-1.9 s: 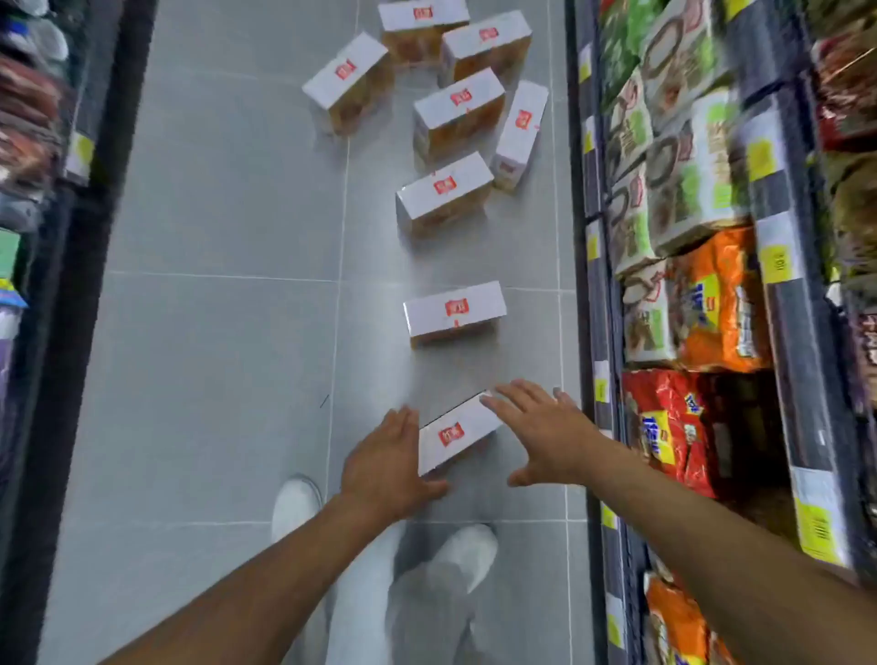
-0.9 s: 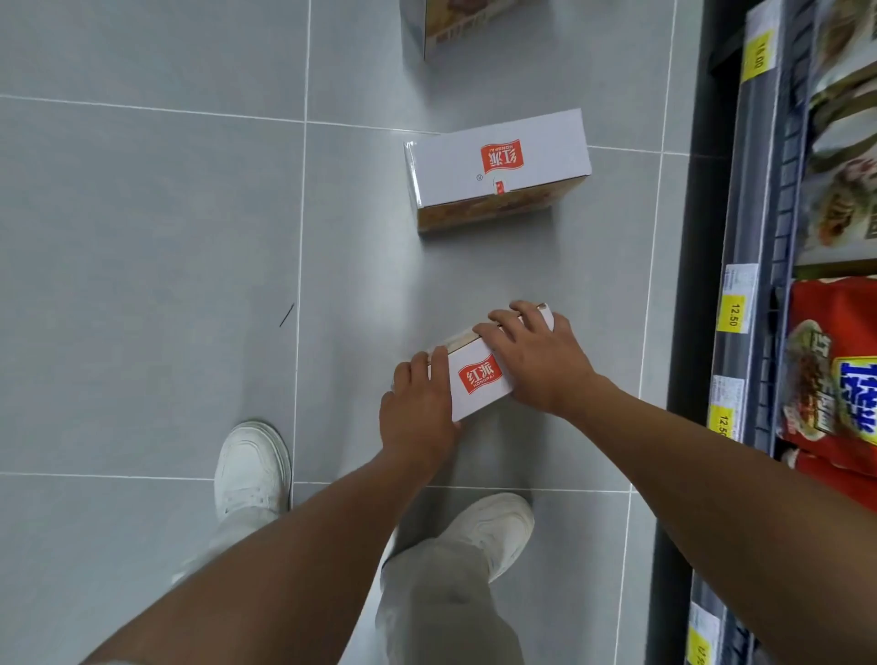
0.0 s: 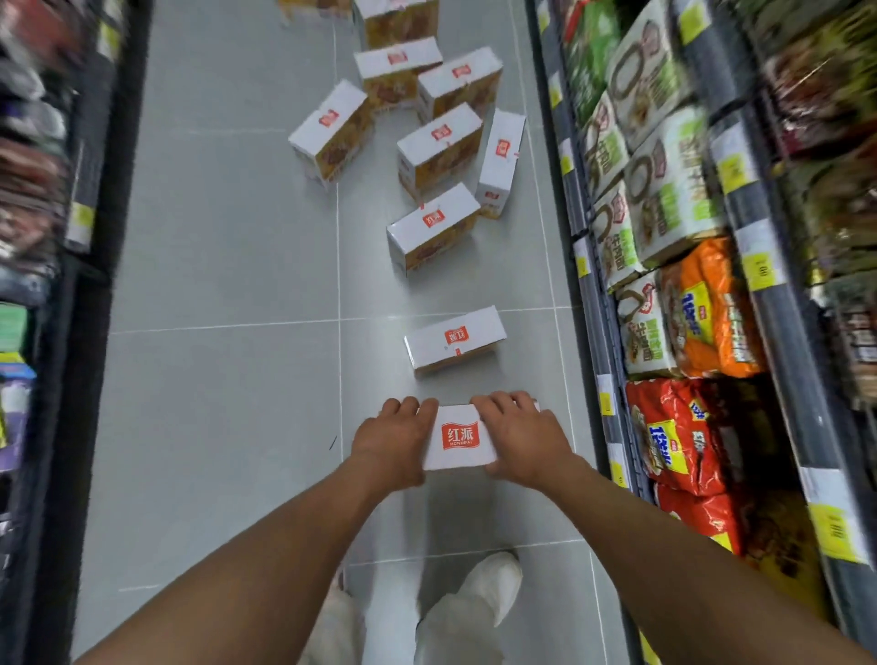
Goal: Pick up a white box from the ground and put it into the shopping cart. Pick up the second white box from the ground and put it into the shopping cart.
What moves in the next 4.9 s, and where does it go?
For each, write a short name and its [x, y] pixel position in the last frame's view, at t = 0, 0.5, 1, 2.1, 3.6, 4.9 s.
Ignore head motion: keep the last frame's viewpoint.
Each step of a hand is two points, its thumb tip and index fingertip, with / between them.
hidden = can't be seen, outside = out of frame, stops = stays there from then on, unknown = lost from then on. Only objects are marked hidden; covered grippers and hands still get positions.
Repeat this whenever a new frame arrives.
white box with red logo: [460, 436] [504, 388] hidden hidden outside hidden
left hand: [429, 472]/[436, 397] [362, 498]/[448, 269] unknown
right hand: [475, 466]/[472, 394] [587, 530]/[581, 278] unknown

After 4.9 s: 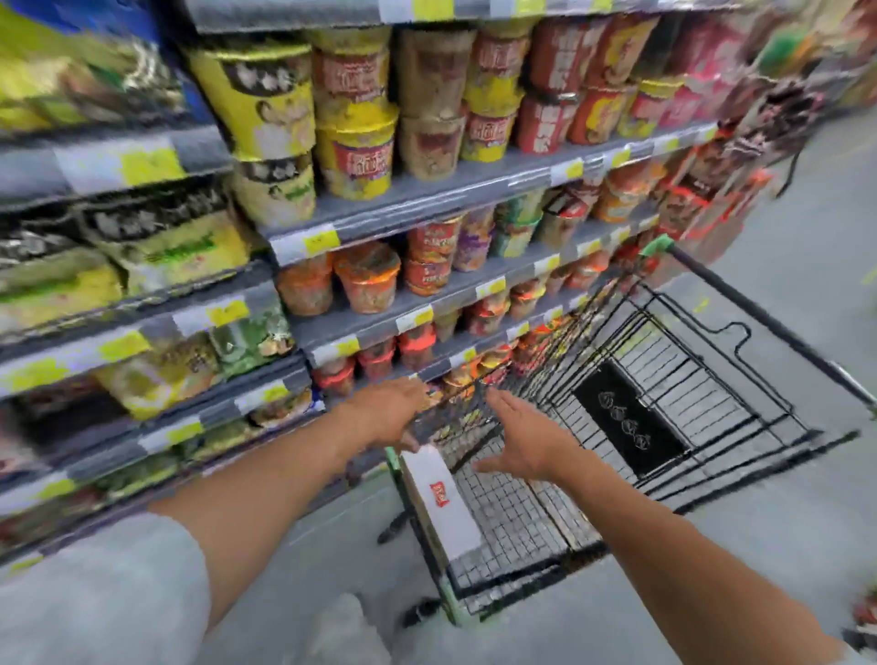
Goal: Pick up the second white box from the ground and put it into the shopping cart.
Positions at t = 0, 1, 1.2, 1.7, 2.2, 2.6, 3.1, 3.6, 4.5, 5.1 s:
white box with red logo: outside outside outside outside outside outside outside outside outside [112, 571]
left hand: [416, 450]/[418, 393] outside outside outside outside outside outside outside unknown
right hand: [467, 459]/[488, 381] outside outside outside outside outside outside outside outside [130, 639]/[145, 547]

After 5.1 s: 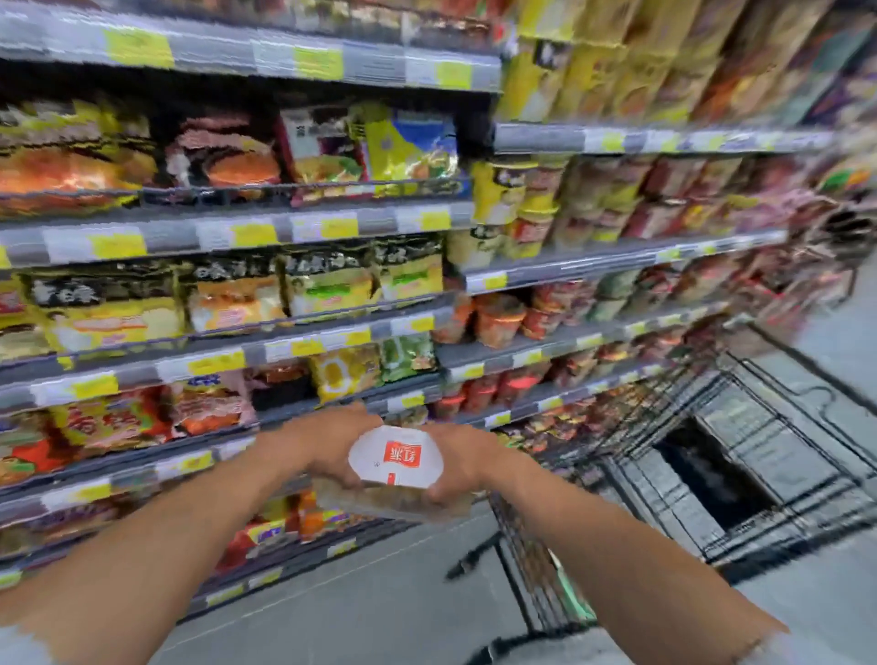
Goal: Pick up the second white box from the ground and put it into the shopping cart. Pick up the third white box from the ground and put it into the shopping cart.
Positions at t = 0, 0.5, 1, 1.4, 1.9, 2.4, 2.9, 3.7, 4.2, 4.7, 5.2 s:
white box with red logo: [399, 465] [613, 454] [616, 485] [581, 502] [577, 504] [580, 509] [580, 509] hidden hidden hidden hidden
left hand: [366, 489]/[381, 438] [586, 452]/[608, 427] [598, 473]/[627, 462] [560, 487]/[590, 481] [555, 486]/[584, 484] [601, 465]/[628, 443] [560, 447]/[559, 401] outside outside outside outside
right hand: [424, 503]/[420, 453] [608, 477]/[635, 460] [608, 508]/[639, 495] [572, 519]/[605, 511] [573, 519]/[605, 510] [608, 477]/[645, 461] [596, 455]/[606, 403] outside/[37, 570] outside outside outside

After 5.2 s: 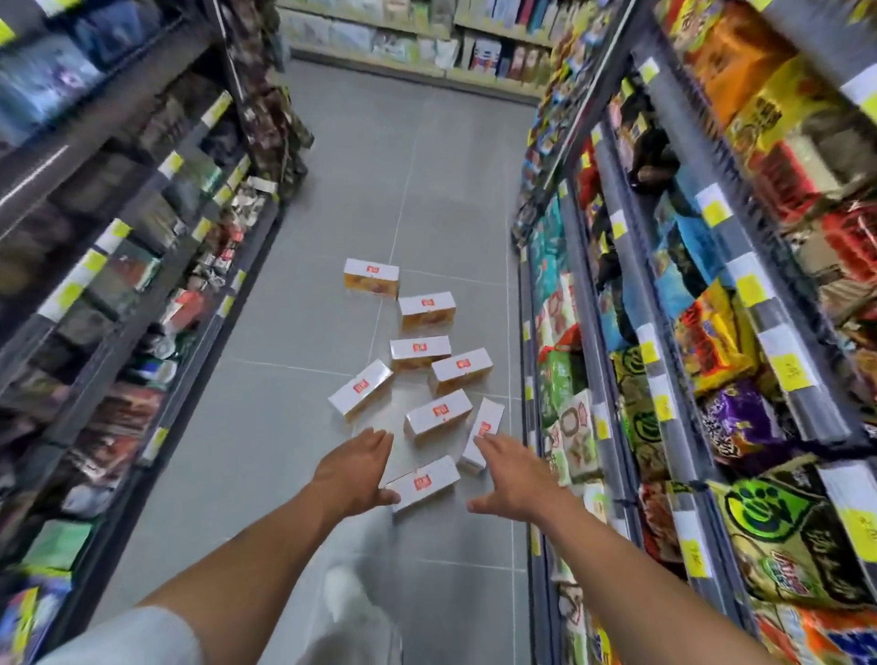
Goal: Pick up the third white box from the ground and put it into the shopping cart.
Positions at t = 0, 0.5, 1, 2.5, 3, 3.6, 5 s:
white box with red logo: [422, 484] [422, 484] [423, 483] [416, 469] [418, 414] [343, 341] outside
left hand: [402, 494]/[388, 437] [408, 482]/[399, 431] [418, 491]/[406, 457] [412, 475]/[404, 438] [401, 427]/[396, 380] [326, 363]/[301, 314] unknown
right hand: [465, 500]/[477, 431] [449, 469]/[447, 423] [442, 487]/[431, 453] [424, 466]/[417, 432] [438, 420]/[426, 372] [366, 341]/[339, 285] unknown

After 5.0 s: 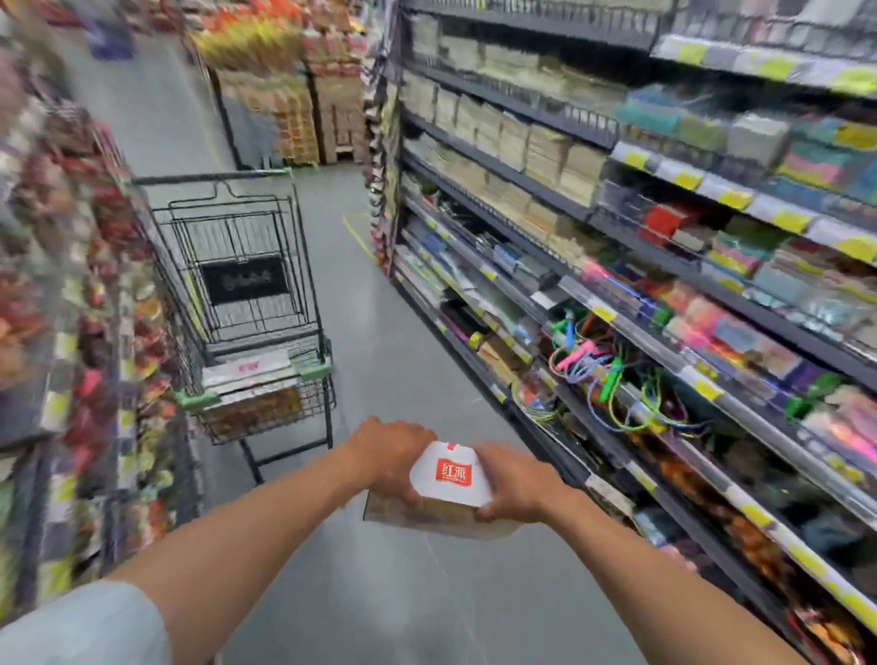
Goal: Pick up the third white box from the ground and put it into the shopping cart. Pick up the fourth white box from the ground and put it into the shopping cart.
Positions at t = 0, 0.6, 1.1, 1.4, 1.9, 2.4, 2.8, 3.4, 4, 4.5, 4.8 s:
white box with red logo: [449, 484] [339, 397] [288, 333] [251, 322] [244, 358] [255, 384] [252, 368] [259, 359] [259, 359] hidden hidden
left hand: [426, 509]/[435, 445] [316, 392]/[309, 353] [272, 312]/[258, 291] [235, 299]/[226, 279] [225, 340]/[218, 318] [232, 361]/[231, 342] [227, 342]/[218, 325] [201, 308]/[170, 288] [173, 383]/[92, 387] [360, 651]/outside outside
right hand: [476, 513]/[475, 468] [350, 383]/[338, 348] [300, 307]/[287, 285] [261, 296]/[249, 272] [249, 332]/[243, 311] [256, 353]/[253, 336] [249, 336]/[250, 321] [233, 290]/[218, 272] [200, 324]/[141, 314] [314, 524]/[195, 591] outside

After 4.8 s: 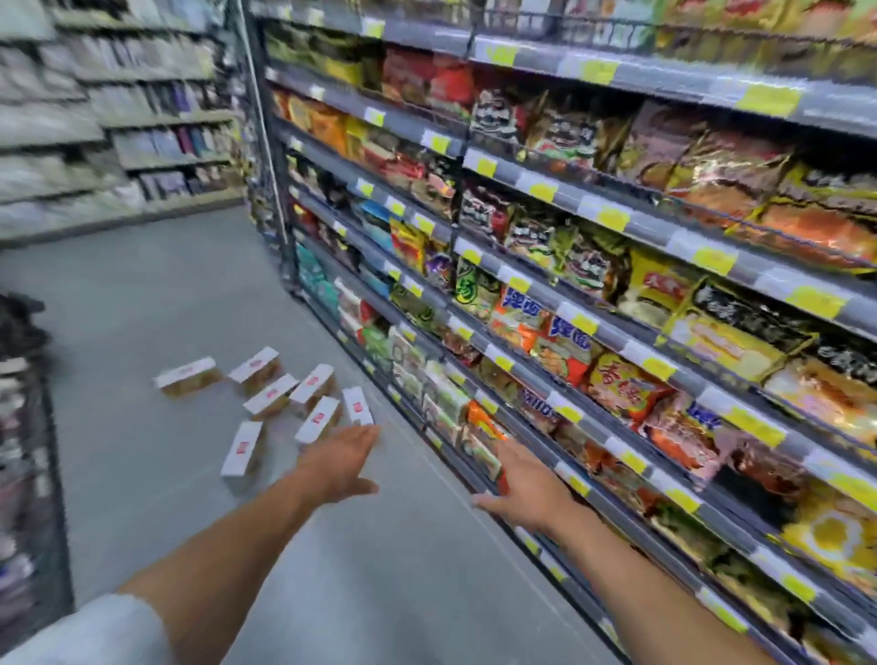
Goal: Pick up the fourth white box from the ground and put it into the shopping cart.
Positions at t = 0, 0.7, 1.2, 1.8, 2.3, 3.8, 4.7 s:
white box with red logo: [319, 422] [319, 422] [319, 422] [319, 422] [317, 422] [265, 355] [131, 322]
left hand: [380, 479]/[373, 418] [296, 398]/[280, 364] [271, 364]/[249, 339] [284, 366]/[266, 357] [310, 417]/[290, 409] [250, 342]/[233, 327] [150, 304]/[103, 291]
right hand: [466, 494]/[493, 432] [367, 381]/[378, 353] [325, 345]/[328, 332] [313, 351]/[312, 341] [325, 404]/[311, 395] [268, 333]/[248, 319] [161, 287]/[105, 284]

